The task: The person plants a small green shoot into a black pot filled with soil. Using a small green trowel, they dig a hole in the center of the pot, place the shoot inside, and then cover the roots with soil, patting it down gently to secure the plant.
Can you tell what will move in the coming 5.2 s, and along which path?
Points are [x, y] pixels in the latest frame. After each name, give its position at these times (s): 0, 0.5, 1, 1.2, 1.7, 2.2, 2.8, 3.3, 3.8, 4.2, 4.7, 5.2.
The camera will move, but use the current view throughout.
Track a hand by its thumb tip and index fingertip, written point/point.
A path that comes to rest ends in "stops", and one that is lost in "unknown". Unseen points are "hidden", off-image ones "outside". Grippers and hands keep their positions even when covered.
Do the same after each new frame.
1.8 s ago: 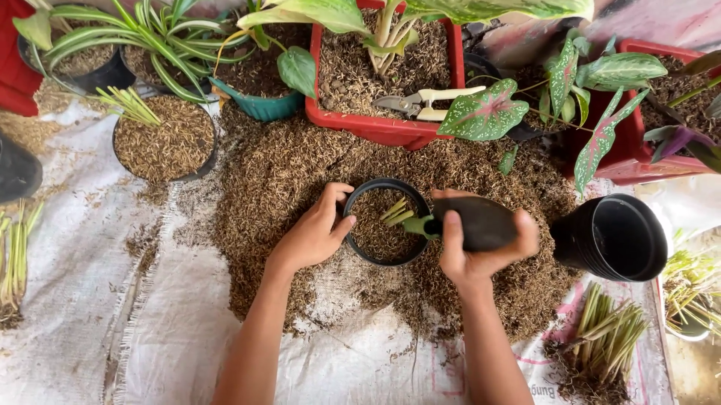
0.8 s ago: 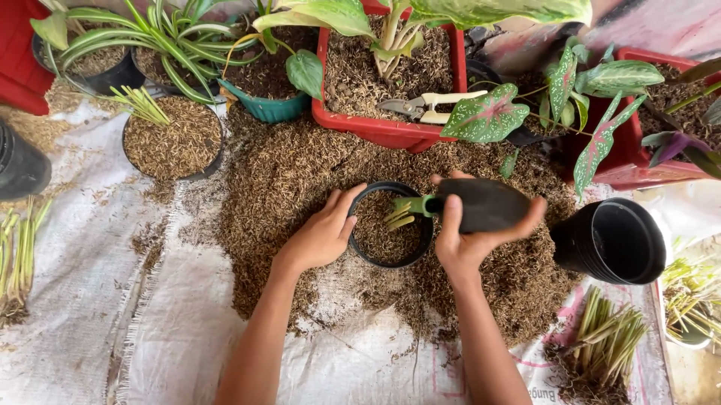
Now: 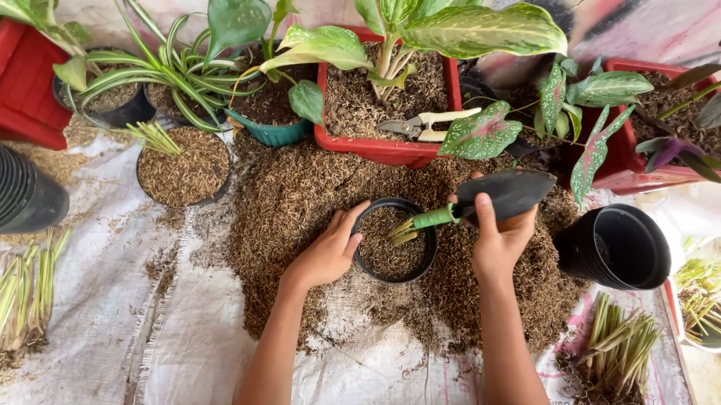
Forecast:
green-handled black trowel: [484, 202] [478, 204] [446, 197] [463, 202] [493, 210] [458, 190] [473, 233] [480, 235] [433, 221] [432, 217] [433, 215] [416, 225]
small black pot with green shoots: [393, 240] [392, 241] [393, 241] [391, 241] [391, 241] [393, 242] [388, 249] [385, 252] [384, 249] [384, 250] [383, 244] [383, 243]
left hand: [355, 238]/[365, 205] [355, 236]/[368, 204] [354, 236]/[367, 204] [355, 236]/[367, 204] [353, 237]/[365, 204] [354, 238]/[367, 204] [342, 248]/[361, 212] [341, 255]/[356, 223] [347, 258]/[357, 220] [341, 250]/[358, 211] [340, 244]/[345, 220] [341, 232]/[352, 209]
right hand: [484, 195]/[508, 177] [471, 201]/[484, 183] [438, 209]/[434, 216] [463, 211]/[455, 213] [497, 236]/[511, 210] [461, 207]/[465, 201] [490, 257]/[488, 240] [497, 246]/[505, 254] [435, 226]/[444, 234] [438, 223]/[447, 230] [454, 225]/[458, 225] [441, 236]/[447, 228]

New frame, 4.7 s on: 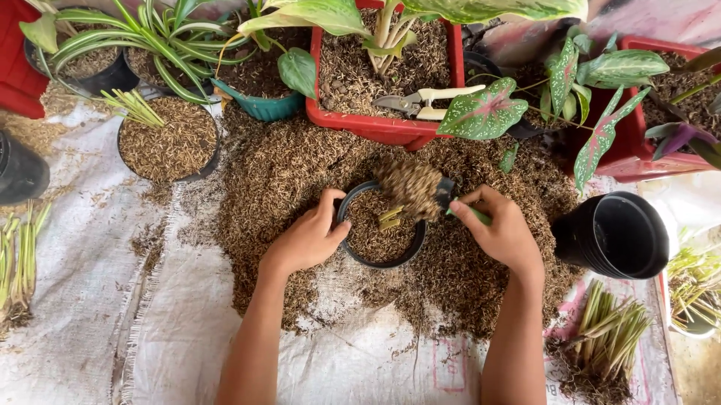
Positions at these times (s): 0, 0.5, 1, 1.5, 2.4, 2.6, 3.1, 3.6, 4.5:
green-handled black trowel: [434, 196] [416, 205] [416, 202] [475, 224] [435, 195] [443, 200] [441, 192] stops
left hand: [337, 225]/[343, 200] [338, 213]/[350, 188] [341, 209]/[353, 184] [343, 222]/[349, 197] [343, 229]/[347, 202] [338, 233]/[345, 204] [338, 225]/[349, 192] [338, 226]/[352, 188] [340, 233]/[349, 198]
right hand: [455, 206]/[460, 206] [442, 218]/[448, 209] [440, 214]/[449, 204] [497, 229]/[511, 232] [436, 201]/[451, 210] [451, 204]/[469, 212] [445, 197]/[462, 200] [440, 197]/[453, 204] [446, 195]/[459, 199]

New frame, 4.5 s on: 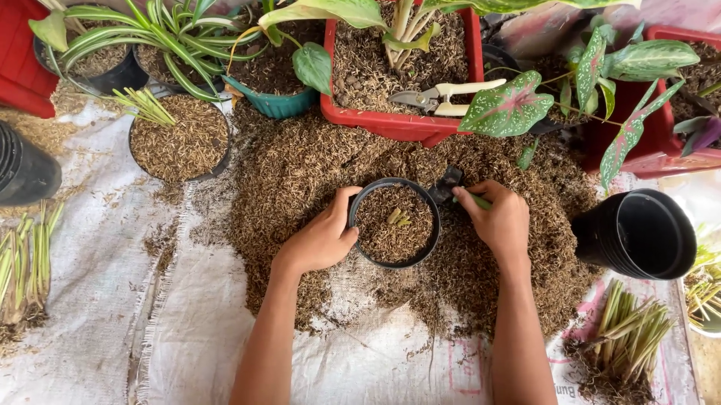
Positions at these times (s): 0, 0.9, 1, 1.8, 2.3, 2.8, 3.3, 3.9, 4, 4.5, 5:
green-handled black trowel: [454, 187] [449, 199] [437, 206] [434, 190] [427, 204] [429, 193] [425, 198] [429, 198] [426, 198] [431, 200] [424, 208]
left hand: [349, 231]/[358, 195] [351, 219]/[359, 187] [354, 226]/[357, 195] [348, 226]/[359, 193] [348, 225]/[356, 196] [350, 229]/[356, 197] [353, 227]/[355, 195] [348, 227]/[352, 195] [347, 227]/[353, 194] [350, 227]/[353, 194] [351, 213]/[355, 187]
right hand: [457, 191]/[471, 196] [468, 209]/[476, 201] [459, 214]/[466, 206] [456, 200]/[455, 189] [447, 210]/[445, 201] [448, 204]/[446, 191] [446, 205]/[441, 194] [450, 207]/[446, 194] [447, 210]/[443, 197] [451, 210]/[447, 195] [446, 215]/[440, 201]

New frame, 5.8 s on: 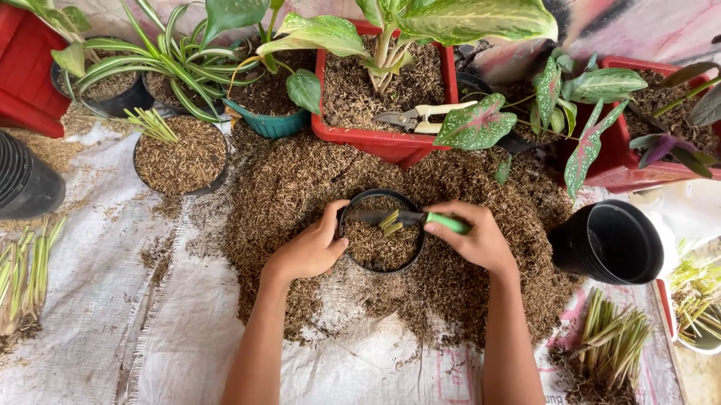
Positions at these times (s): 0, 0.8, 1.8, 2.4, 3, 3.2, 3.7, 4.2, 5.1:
green-handled black trowel: [409, 218] [418, 205] [412, 218] [408, 218] [418, 210] [412, 217] [418, 204] [421, 208] [441, 182]
left hand: [340, 239]/[346, 206] [338, 223]/[346, 191] [342, 234]/[352, 202] [340, 222]/[351, 196] [339, 232]/[352, 198] [344, 215]/[353, 184] [340, 224]/[351, 192] [339, 231]/[347, 202] [342, 226]/[351, 200]
right hand: [428, 225]/[422, 213] [438, 213]/[434, 200] [435, 221]/[430, 209] [433, 222]/[430, 208] [444, 213]/[441, 202] [434, 222]/[431, 210] [441, 212]/[439, 202] [444, 212]/[442, 201] [462, 196]/[457, 181]

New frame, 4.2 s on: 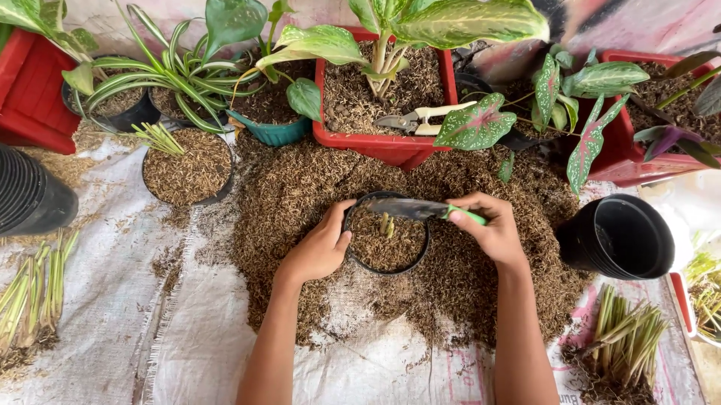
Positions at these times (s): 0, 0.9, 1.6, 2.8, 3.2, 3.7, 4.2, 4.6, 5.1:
green-handled black trowel: [426, 210] [445, 184] [452, 204] [489, 237] [474, 241] [480, 249] [470, 241] [453, 228] [467, 241]
left hand: [345, 234]/[353, 206] [348, 229]/[357, 203] [394, 234]/[397, 217] [386, 237]/[389, 204] [358, 232]/[368, 203] [353, 225]/[365, 202] [358, 222]/[367, 204] [358, 222]/[369, 203] [357, 224]/[362, 201]
right hand: [449, 213]/[447, 203] [467, 197]/[461, 183] [423, 220]/[430, 181] [547, 227]/[543, 220] [519, 224]/[502, 222] [524, 241]/[513, 241] [492, 225]/[504, 227] [459, 215]/[484, 219] [468, 235]/[506, 227]

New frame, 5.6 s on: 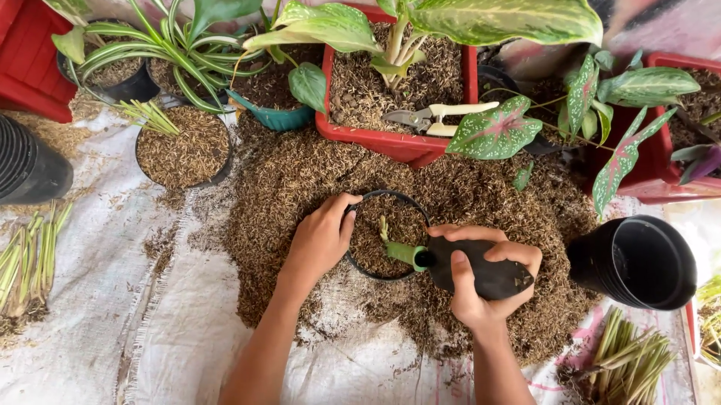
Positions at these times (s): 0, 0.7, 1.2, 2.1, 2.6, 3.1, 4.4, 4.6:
green-handled black trowel: [460, 263] [467, 264] [461, 254] [483, 254] [475, 253] [482, 250] [483, 257] [465, 251]
left hand: [351, 214]/[356, 196] [354, 215]/[365, 200] [353, 218]/[366, 199] [350, 226]/[357, 203] [349, 234]/[359, 200] [347, 244]/[356, 203] [345, 239]/[351, 212] [348, 238]/[356, 210]
right hand: [454, 256]/[493, 252] [459, 244]/[480, 243] [455, 238]/[480, 239] [477, 229]/[509, 226] [467, 234]/[488, 227] [473, 225]/[499, 225] [479, 230]/[505, 231] [458, 228]/[483, 224]

